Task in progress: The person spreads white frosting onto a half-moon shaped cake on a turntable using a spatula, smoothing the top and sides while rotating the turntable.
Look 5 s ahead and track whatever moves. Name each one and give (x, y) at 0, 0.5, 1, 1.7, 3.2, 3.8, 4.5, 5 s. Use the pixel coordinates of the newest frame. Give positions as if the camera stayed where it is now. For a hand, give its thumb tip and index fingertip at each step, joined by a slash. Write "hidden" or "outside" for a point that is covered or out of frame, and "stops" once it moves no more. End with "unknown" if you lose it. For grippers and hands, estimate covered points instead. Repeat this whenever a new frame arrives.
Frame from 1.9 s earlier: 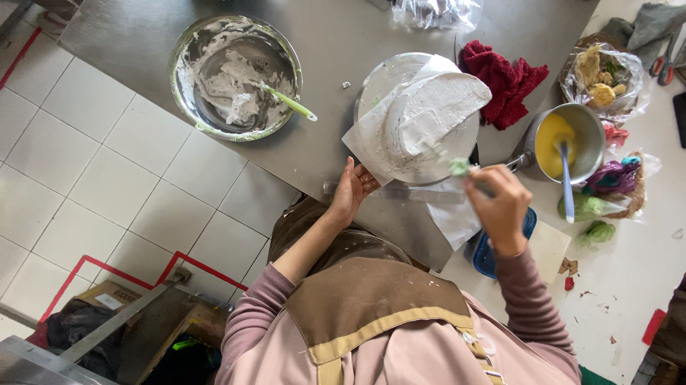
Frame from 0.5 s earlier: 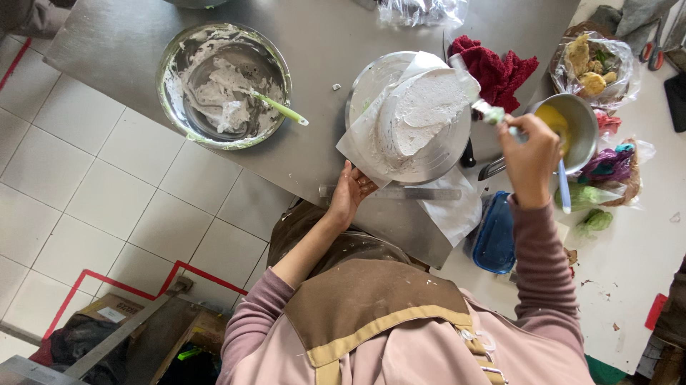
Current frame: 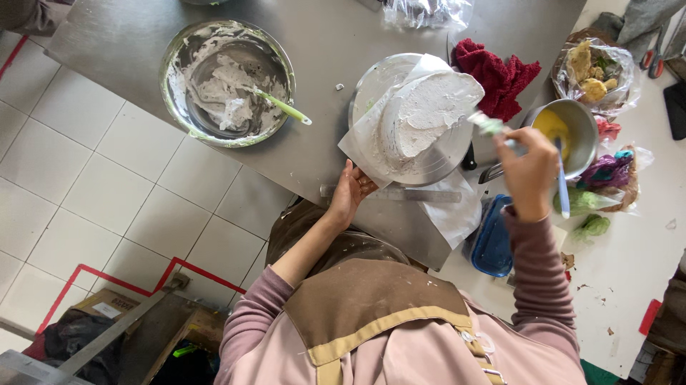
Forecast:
offset spatula with light blue handle: (485, 122) (455, 144) (480, 125) (432, 166) (485, 117) (439, 154) (481, 108) (454, 128)
right hand: (492, 139)/(502, 141) (468, 157)/(478, 157) (496, 138)/(504, 142) (449, 180)/(458, 178) (496, 134)/(505, 135) (453, 166)/(461, 162) (492, 125)/(501, 128) (464, 140)/(475, 143)

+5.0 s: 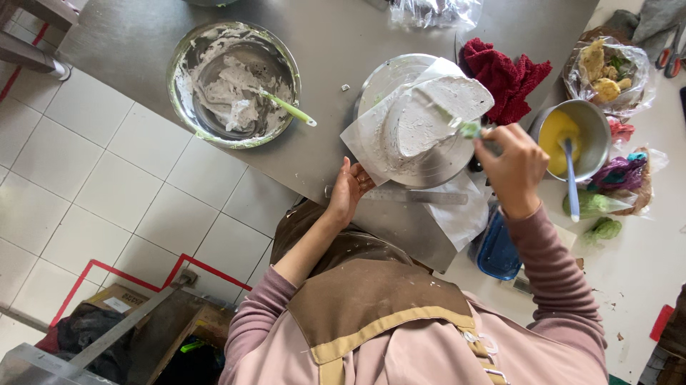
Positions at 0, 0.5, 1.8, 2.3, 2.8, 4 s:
offset spatula with light blue handle: (463, 126) (512, 118) (437, 158) (480, 127) (427, 147) (483, 103)
left hand: (345, 158)/(375, 163) (344, 158)/(375, 163) (328, 160)/(359, 162) stops
right hand: (473, 138)/(485, 141) (526, 133)/(532, 135) (449, 172)/(457, 176) (490, 143)/(496, 149) (448, 166)/(443, 161) (513, 137)/(518, 125)

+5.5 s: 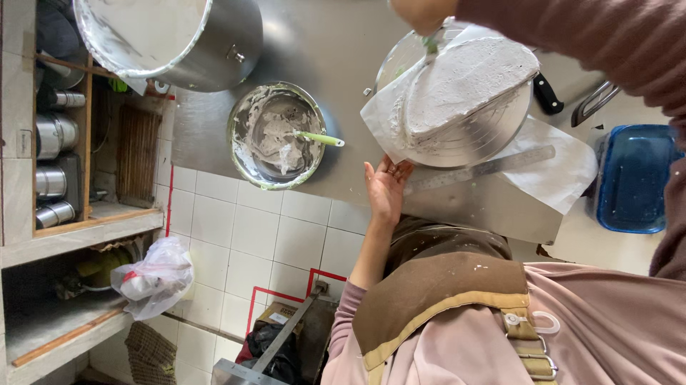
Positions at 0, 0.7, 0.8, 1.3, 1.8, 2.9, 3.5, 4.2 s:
offset spatula with light blue handle: (431, 47) hidden hidden hidden hidden (479, 170) (298, 152) (309, 160)
half-moon frosted cake: (466, 88) (444, 129) (446, 120) (455, 76) (456, 79) (445, 102) (458, 96) (448, 91)
parchment sheet lining the cake: (386, 120) (384, 143) (386, 150) (396, 78) (374, 81) (381, 75) (504, 141) (507, 61)
round metal cake turntable: (453, 98) (449, 98) (449, 99) (448, 100) (447, 101) (441, 105) (458, 95) (456, 94)
left hand: (363, 162)/(397, 147) (347, 156)/(382, 141) (346, 154)/(379, 140) (339, 147)/(371, 132) (334, 138)/(365, 119) (336, 132)/(359, 110) (376, 159)/(406, 141) (361, 156)/(380, 136)
right hand: (512, 74)/(505, 53) (467, 121)/(455, 105) (449, 130)/(437, 114) (431, 141)/(419, 128) (437, 153)/(428, 141) (529, 194)/(527, 175) (312, 169)/(313, 161) (405, 201)/(407, 195)

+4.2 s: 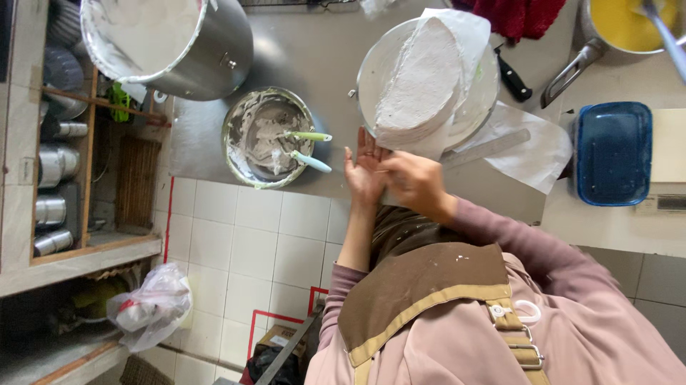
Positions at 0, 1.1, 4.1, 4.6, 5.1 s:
half-moon frosted cake: (420, 81) (428, 93) hidden hidden (413, 109)
parchment sheet lining the cake: (467, 48) (491, 86) (389, 132) stops
round metal cake turntable: (429, 86) (434, 94) (427, 109) stops
steel ruler: (463, 156) (461, 190) hidden hidden (426, 169)
left hand: (346, 147)/(362, 128) (375, 134)/(367, 125) (380, 135)/(371, 121) (380, 136)/(369, 122) (380, 136)/(378, 138)
right hand: (383, 172)/(384, 166) (450, 197)/(440, 178) unknown

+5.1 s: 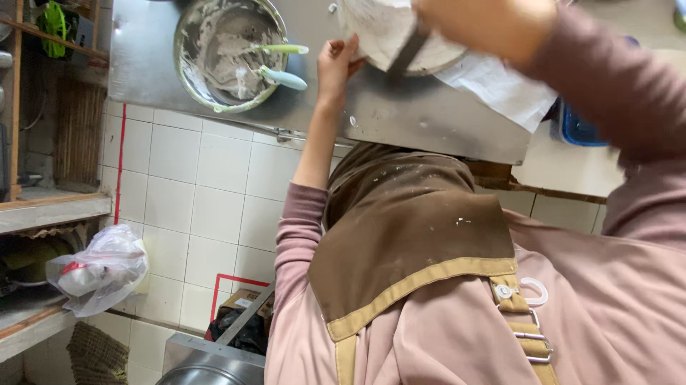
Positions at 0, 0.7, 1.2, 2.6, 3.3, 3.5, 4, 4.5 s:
half-moon frosted cake: (388, 13) (388, 13) outside outside outside outside (408, 4) (424, 17)
parchment sheet lining the cake: (367, 41) (414, 12) outside (453, 12) (468, 0) outside outside outside
steel ruler: (409, 49) (432, 80) stops
left hand: (354, 37)/(351, 44) (351, 33)/(356, 40) (345, 32)/(348, 35) (345, 24)/(371, 5) outside outside (334, 4)/outside (348, 16)/outside
right hand: (449, 50)/(454, 41) (385, 65)/(371, 70) (372, 42)/(363, 50) outside outside outside outside (412, 40)/outside

